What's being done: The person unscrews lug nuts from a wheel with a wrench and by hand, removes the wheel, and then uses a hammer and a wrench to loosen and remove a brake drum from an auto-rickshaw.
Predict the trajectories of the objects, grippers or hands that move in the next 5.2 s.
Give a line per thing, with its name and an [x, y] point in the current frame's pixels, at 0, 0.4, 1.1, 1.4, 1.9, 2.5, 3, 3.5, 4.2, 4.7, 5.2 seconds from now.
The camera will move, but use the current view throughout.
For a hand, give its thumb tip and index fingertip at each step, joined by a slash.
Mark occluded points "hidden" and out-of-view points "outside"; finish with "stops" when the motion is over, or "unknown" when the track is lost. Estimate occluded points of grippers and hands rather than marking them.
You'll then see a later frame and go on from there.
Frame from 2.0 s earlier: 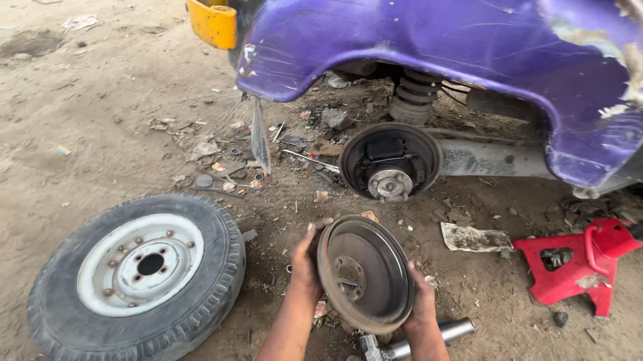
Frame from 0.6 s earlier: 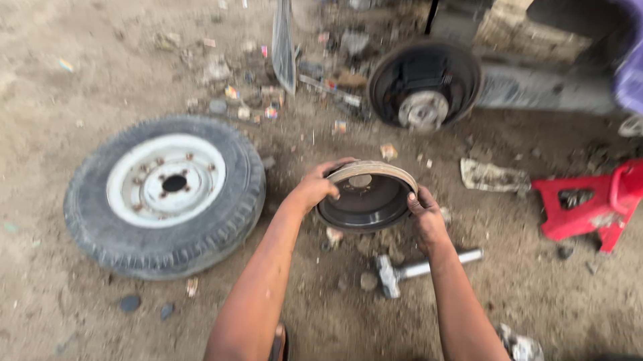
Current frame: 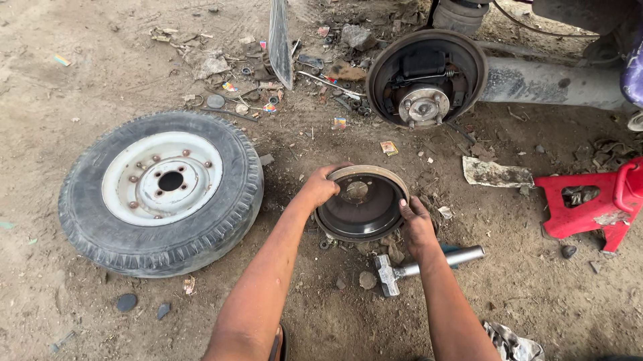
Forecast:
rusty metal brake drum: [361, 203] [355, 196] [413, 163] [437, 130] [437, 123] [436, 119] [422, 122] [429, 130] [427, 131] [438, 119] [434, 109]
left hand: [336, 191]/[350, 166] [326, 178]/[323, 165] [371, 143]/[371, 121] [390, 109]/[382, 91] [389, 109]/[374, 94] [394, 96]/[388, 76] [382, 116]/[368, 104] [385, 112]/[386, 72] [398, 118]/[369, 90] [450, 90]/[428, 69] [428, 74]/[414, 62]
right hand: [402, 201]/[400, 193] [389, 188]/[394, 180] [456, 159]/[469, 146] [491, 116]/[506, 99] [490, 101]/[507, 79] [486, 114]/[502, 102] [466, 101]/[475, 78] [474, 129]/[492, 118] [469, 115]/[484, 96] [486, 109]/[501, 97] [478, 97]/[489, 86]

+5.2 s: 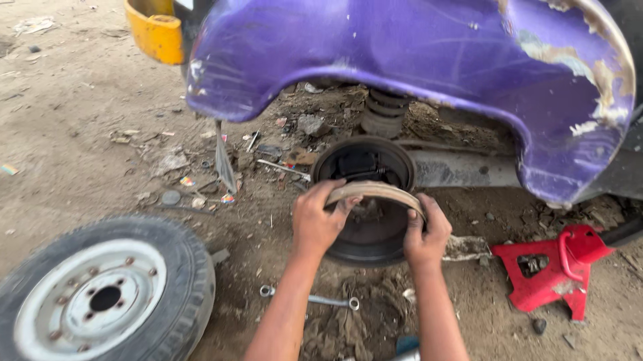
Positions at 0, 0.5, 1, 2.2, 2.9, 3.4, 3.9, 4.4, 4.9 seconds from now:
rusty metal brake drum: [371, 223] [372, 232] [374, 241] [376, 236] [374, 235] [368, 238] [369, 231] [363, 231] [378, 222]
left hand: [356, 196]/[343, 183] [377, 201]/[359, 187] [391, 210]/[372, 194] [374, 197]/[352, 188] [357, 200]/[345, 194] [344, 204]/[338, 198] [347, 197]/[339, 193] [333, 202]/[329, 200] [403, 193]/[363, 187]
right hand: [411, 207]/[419, 195] [421, 219]/[423, 204] [428, 233]/[424, 214] [428, 235]/[425, 213] [422, 228]/[422, 208] [409, 222]/[415, 207] [414, 215]/[419, 204] [399, 210]/[405, 201] [427, 235]/[411, 241]

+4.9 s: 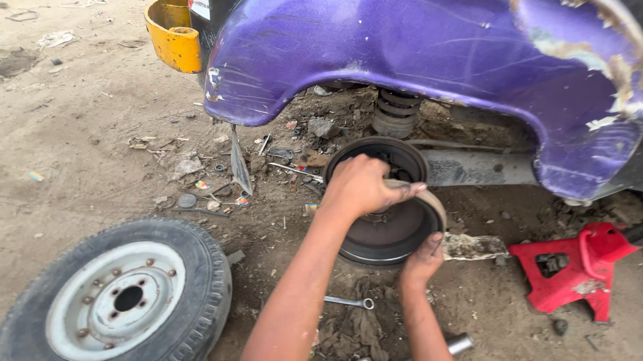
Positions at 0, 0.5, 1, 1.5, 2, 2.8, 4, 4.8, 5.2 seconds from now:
rusty metal brake drum: [388, 222] [368, 222] [380, 233] [368, 240] [378, 223] [385, 232] [383, 224] [384, 228] [388, 230]
left hand: [413, 191]/[372, 186] [308, 224]/[314, 221] [589, 324]/[591, 301] [322, 220]/[310, 199] [354, 206]/[346, 185] [385, 234]/[388, 196] [358, 206]/[347, 188] [364, 213]/[349, 182] [352, 226]/[345, 188]
right hand: [437, 234]/[422, 240] [370, 202]/[383, 182] [293, 261]/[281, 261] [375, 229]/[389, 203] [413, 204]/[419, 194] [343, 250]/[323, 250] [410, 228]/[418, 219] [396, 257]/[402, 243] [412, 324]/[416, 318]

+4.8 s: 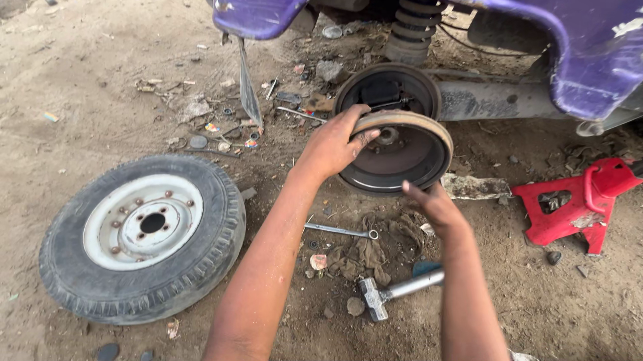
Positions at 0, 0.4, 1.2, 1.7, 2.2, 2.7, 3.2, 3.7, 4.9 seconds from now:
rusty metal brake drum: [395, 153] [400, 149] [399, 139] [395, 150] [384, 143] [369, 147] [387, 146] [391, 150] [375, 152]
teal piece of sandpaper: [426, 269] [421, 265] [412, 257] [412, 197] [409, 194] [391, 168] [366, 171] [354, 169] hidden
left hand: [377, 133]/[363, 105] [366, 144]/[359, 112] [371, 138]/[336, 113] [361, 152]/[338, 126] [337, 142]/[333, 124] [372, 139]/[380, 100] [386, 129]/[385, 106] [396, 132]/[394, 108] [383, 131]/[376, 106]
right hand: [404, 185]/[411, 175] [414, 253]/[418, 250] [417, 249]/[424, 245] [398, 198]/[414, 194] [400, 194]/[411, 189] [390, 181]/[385, 168] [366, 179]/[367, 173] [356, 169]/[363, 164] [394, 185]/[398, 174]

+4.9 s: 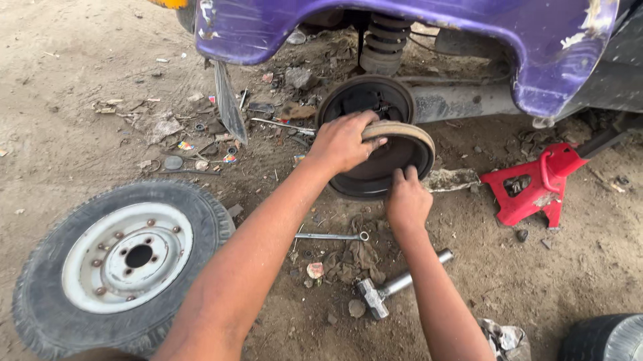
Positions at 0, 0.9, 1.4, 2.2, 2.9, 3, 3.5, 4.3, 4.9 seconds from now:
left hand: [387, 140]/[376, 116] [388, 142]/[380, 119] [390, 141]/[380, 120] [369, 141]/[354, 116] [360, 151]/[345, 134] [359, 149]/[344, 134] [365, 148]/[350, 128] [409, 148]/[400, 128] [416, 149]/[406, 128]
right hand: [392, 189]/[394, 178] [358, 184]/[366, 181] [365, 181]/[372, 176] [350, 188]/[353, 182] [357, 190]/[361, 188] [371, 191]/[373, 188] [357, 187]/[362, 185] [366, 192]/[371, 189] [377, 196]/[378, 189]

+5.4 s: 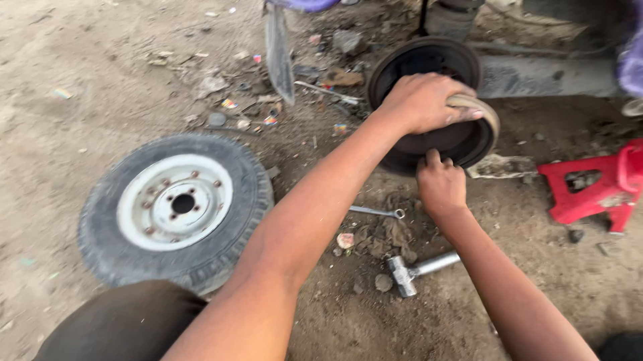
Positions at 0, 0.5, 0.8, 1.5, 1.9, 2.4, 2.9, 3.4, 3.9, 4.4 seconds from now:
rusty metal brake drum: [439, 135] [437, 136] [439, 136] [438, 135] [441, 135] [419, 140] [449, 138] [434, 137] [437, 133] [430, 137]
left hand: [483, 120]/[472, 98] [479, 121]/[470, 97] [479, 120]/[469, 100] [481, 116]/[469, 95] [485, 115]/[473, 98] [373, 138]/[364, 138] [429, 146]/[418, 78] [464, 114]/[469, 97] [454, 110]/[461, 89] [445, 116]/[452, 92]
right hand: [421, 175]/[423, 172] [423, 175]/[423, 167] [387, 145]/[391, 145] [403, 173]/[408, 161] [413, 162]/[416, 159] [438, 169]/[442, 159] [426, 170]/[427, 165] [439, 175]/[440, 176] [439, 176]/[441, 171] [435, 173]/[437, 169]

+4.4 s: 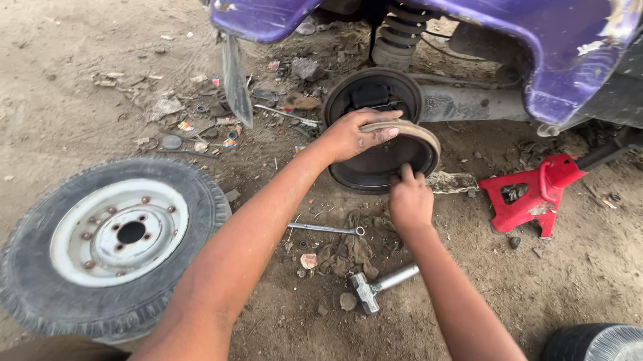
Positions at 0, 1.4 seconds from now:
right hand: [392, 189]/[393, 186] [378, 193]/[379, 191]

